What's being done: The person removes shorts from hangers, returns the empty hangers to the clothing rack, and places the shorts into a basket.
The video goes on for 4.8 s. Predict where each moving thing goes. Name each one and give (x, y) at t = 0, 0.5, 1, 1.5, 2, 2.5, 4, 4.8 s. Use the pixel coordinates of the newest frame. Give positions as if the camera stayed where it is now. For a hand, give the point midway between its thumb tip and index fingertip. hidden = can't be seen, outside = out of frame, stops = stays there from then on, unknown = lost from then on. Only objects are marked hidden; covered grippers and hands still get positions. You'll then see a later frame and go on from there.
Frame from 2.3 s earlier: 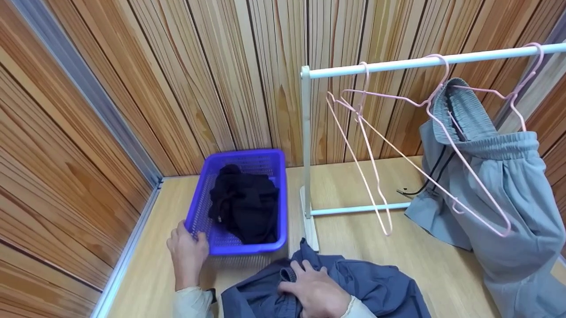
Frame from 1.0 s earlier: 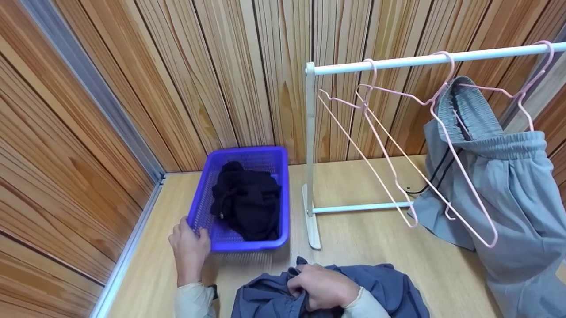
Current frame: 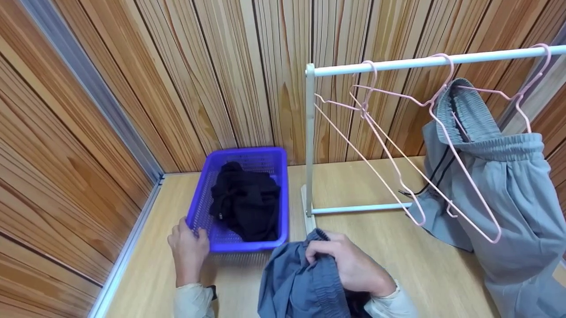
dark blue-gray shorts: (305, 283) (305, 269) (307, 247) (297, 195) (246, 155) (232, 185) (230, 217) (232, 216)
right hand: (315, 268) (324, 245) (336, 219) (343, 164) (285, 131) (247, 155) (240, 204) (236, 201)

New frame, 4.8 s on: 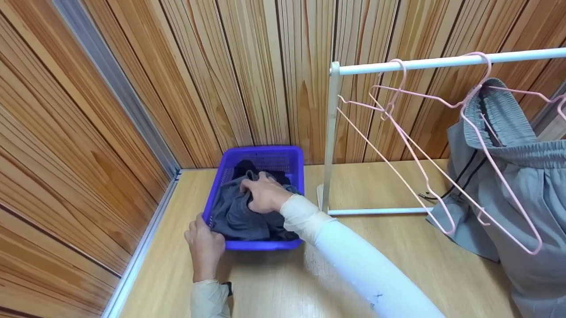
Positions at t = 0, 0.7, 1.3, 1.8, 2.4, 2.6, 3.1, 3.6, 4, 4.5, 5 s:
dark blue-gray shorts: (248, 214) (249, 214) (258, 208) stops
left hand: (209, 223) (210, 223) (209, 222) (207, 221) (207, 218) (220, 205) (290, 178) (323, 161) (335, 169) (332, 169) unknown
right hand: (252, 199) (253, 191) (297, 197) (383, 215) (424, 220) (452, 221) outside outside outside outside unknown

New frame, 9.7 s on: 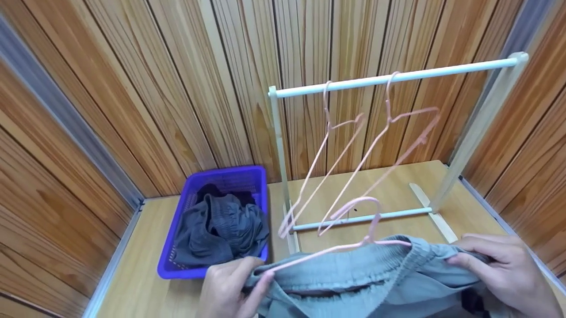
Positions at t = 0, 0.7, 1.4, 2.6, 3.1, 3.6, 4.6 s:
light gray drawstring shorts: (371, 283) (350, 280) (343, 283) (332, 290) (331, 285) (331, 282) hidden
pink hanger: (364, 245) (343, 236) (335, 238) (328, 239) (310, 232) (302, 233) hidden
left hand: (275, 270) (258, 264) (254, 267) (263, 260) (247, 255) (242, 252) unknown
right hand: (451, 258) (426, 247) (401, 241) (371, 241) (390, 233) (399, 239) unknown

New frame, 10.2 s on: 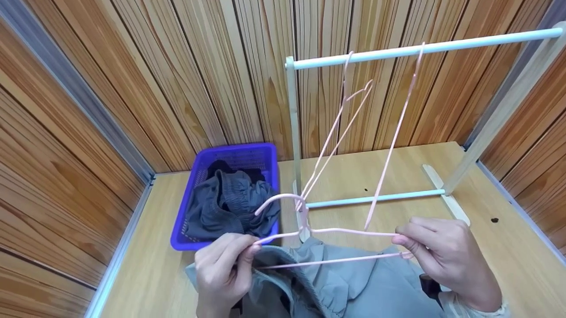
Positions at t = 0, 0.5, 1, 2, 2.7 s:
pink hanger: (308, 241) (327, 237) (349, 239) (418, 215) hidden
left hand: (262, 244) (262, 246) (248, 239) (240, 227) unknown
right hand: (402, 242) (419, 238) (441, 241) (505, 230) unknown

